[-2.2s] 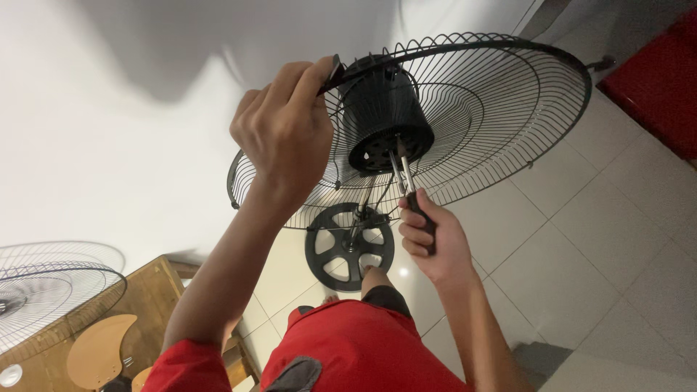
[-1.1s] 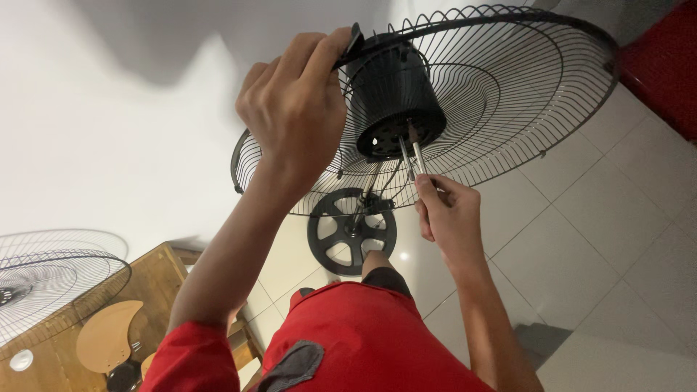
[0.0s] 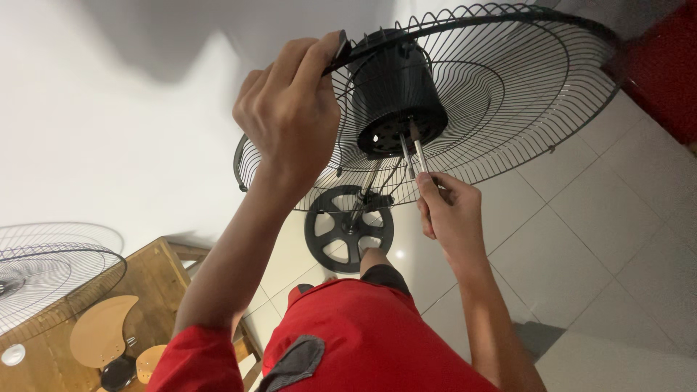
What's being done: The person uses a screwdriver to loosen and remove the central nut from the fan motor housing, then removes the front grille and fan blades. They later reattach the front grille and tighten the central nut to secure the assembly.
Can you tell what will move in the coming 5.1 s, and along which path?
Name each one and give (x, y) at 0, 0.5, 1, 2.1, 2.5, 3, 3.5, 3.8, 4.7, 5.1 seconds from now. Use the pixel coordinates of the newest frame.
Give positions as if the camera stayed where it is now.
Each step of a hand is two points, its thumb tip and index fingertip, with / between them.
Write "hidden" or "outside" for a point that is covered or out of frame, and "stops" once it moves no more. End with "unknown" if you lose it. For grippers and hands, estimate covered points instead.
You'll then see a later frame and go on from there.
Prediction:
black-handled screwdriver: (425, 173) (425, 174) (423, 176) (425, 175) (426, 175) (423, 178) (424, 180) (438, 187) (420, 253) (375, 344)
black wire rear fan grille: (427, 111) (426, 112) (423, 114) (427, 113) (426, 114) (425, 114) (426, 113) (433, 116) (418, 126) (418, 126)
left hand: (314, 57)/(332, 43) (314, 57)/(333, 40) (314, 56)/(337, 35) (310, 61)/(332, 43) (313, 58)/(328, 43) (315, 62)/(335, 43) (316, 61)/(333, 44) (326, 71)/(340, 48) (287, 241)/(241, 225) outside
right hand: (421, 176)/(412, 186) (420, 177)/(410, 189) (418, 181)/(408, 188) (419, 177)/(412, 191) (419, 178)/(410, 188) (427, 176)/(413, 186) (436, 170)/(417, 184) (438, 183)/(426, 194) (420, 252)/(413, 261) (375, 347)/(376, 354)

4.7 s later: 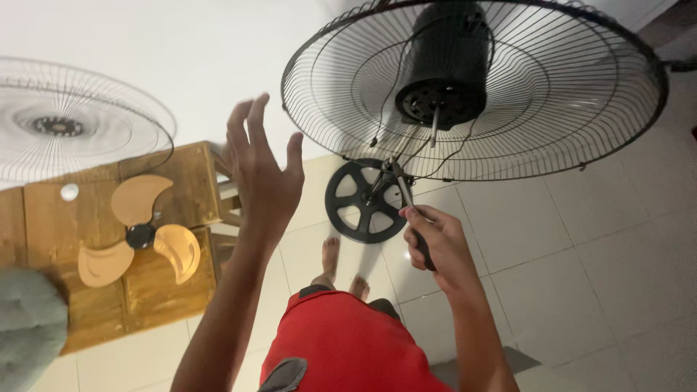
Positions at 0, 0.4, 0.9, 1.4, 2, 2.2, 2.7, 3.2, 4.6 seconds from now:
black-handled screwdriver: (411, 212) (334, 272) (220, 338) (167, 300) (105, 286) (111, 287) (118, 284) (123, 277) (164, 219)
left hand: (298, 139)/(264, 101) (282, 313)/(274, 297) (179, 372)/(170, 374) (96, 359)/(95, 358) (106, 358)/(108, 357) (105, 351)/(108, 350) (97, 323)/(99, 321) (117, 340)/(118, 340) (111, 252)/(125, 247)
right hand: (411, 211)/(401, 218) (332, 273)/(331, 281) (220, 354)/(231, 351) (163, 303)/(165, 301) (102, 290)/(103, 287) (108, 291)/(107, 287) (115, 287)/(116, 283) (125, 280)/(130, 278) (144, 222)/(146, 221)

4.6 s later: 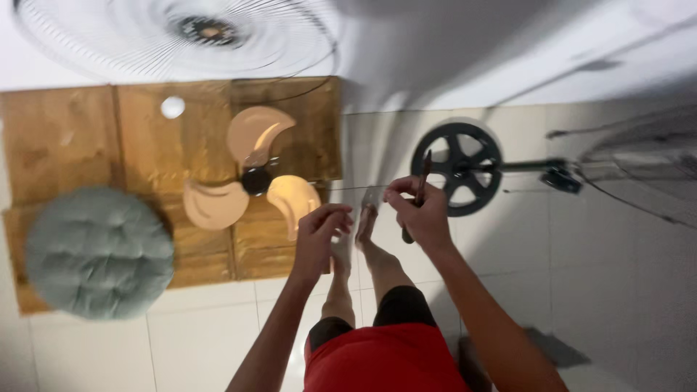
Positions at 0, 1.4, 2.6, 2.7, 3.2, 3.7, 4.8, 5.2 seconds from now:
black-handled screwdriver: (418, 197) outside outside outside outside outside outside outside
left hand: (339, 216)/(350, 212) outside outside outside outside outside outside outside
right hand: (392, 194)/(392, 191) outside outside outside outside outside outside outside

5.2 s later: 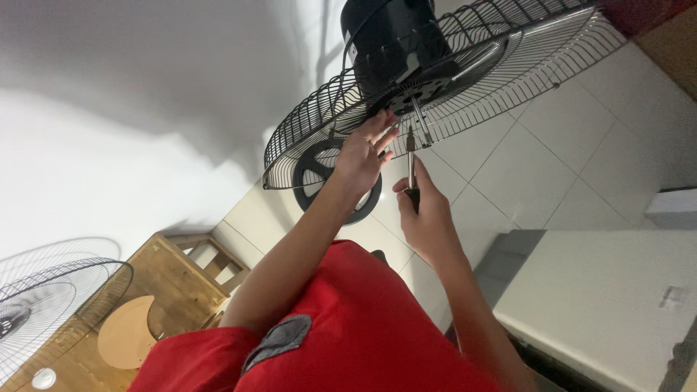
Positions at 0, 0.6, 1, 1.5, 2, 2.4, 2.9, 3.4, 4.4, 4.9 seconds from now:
black-handled screwdriver: (412, 183) (407, 169) (406, 167) (407, 168) (406, 171) (405, 171) (405, 173) (405, 175) (398, 181) (399, 178)
right hand: (402, 195)/(411, 157) (400, 182)/(404, 148) (401, 182)/(404, 146) (403, 181)/(404, 147) (401, 183)/(407, 149) (398, 182)/(405, 149) (417, 168)/(395, 154) (403, 191)/(407, 176) (400, 190)/(385, 193) (408, 184)/(391, 189)

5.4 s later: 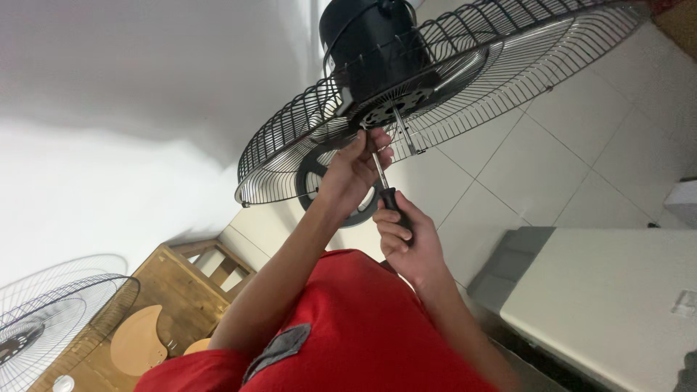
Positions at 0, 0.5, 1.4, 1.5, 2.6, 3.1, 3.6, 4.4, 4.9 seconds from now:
black-handled screwdriver: (387, 189) (388, 189) (394, 187) (391, 188) (386, 187) (390, 185) (394, 191) (402, 193) (404, 195)
left hand: (359, 135)/(376, 136) (366, 147)/(388, 150) (371, 152)/(393, 157) (373, 154)/(392, 161) (383, 171)/(399, 190) (383, 171)/(403, 188) (389, 176)/(408, 193) (400, 181)/(413, 196) (404, 186)/(414, 197)
right hand: (402, 192)/(385, 202) (400, 198)/(384, 202) (405, 198)/(395, 206) (407, 199)/(394, 212) (395, 206)/(385, 222) (402, 208)/(384, 215) (405, 209)/(388, 212) (392, 217)/(400, 227) (407, 219)/(405, 213)

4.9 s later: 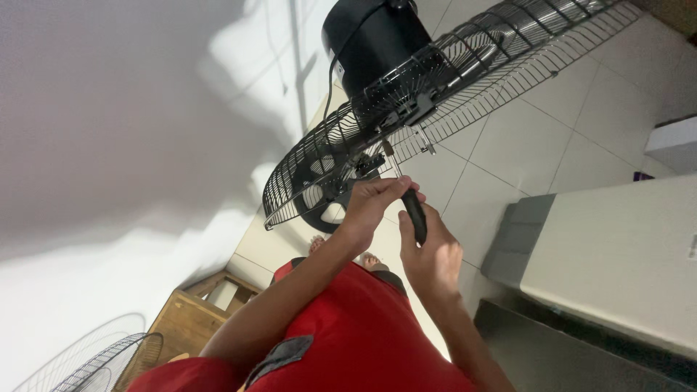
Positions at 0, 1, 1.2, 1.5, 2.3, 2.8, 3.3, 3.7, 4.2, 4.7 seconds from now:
black-handled screwdriver: (406, 188) (409, 184) (409, 184) (401, 182) (398, 182) (399, 182) (401, 178) (398, 184) stops
left hand: (405, 179)/(416, 189) (404, 176)/(419, 186) (402, 177)/(419, 185) (400, 173)/(415, 186) (397, 171)/(413, 189) (393, 173)/(412, 182) (394, 170)/(412, 177) (380, 148)/(399, 157) (379, 141)/(392, 158) (386, 144)/(396, 159)
right hand: (413, 211)/(410, 206) (413, 212)/(410, 207) (422, 205)/(405, 215) (423, 207)/(404, 209) (401, 211)/(405, 206) (422, 194)/(398, 209) (413, 195)/(398, 204) (393, 203)/(400, 205) (405, 196)/(397, 201) (401, 193)/(392, 193)

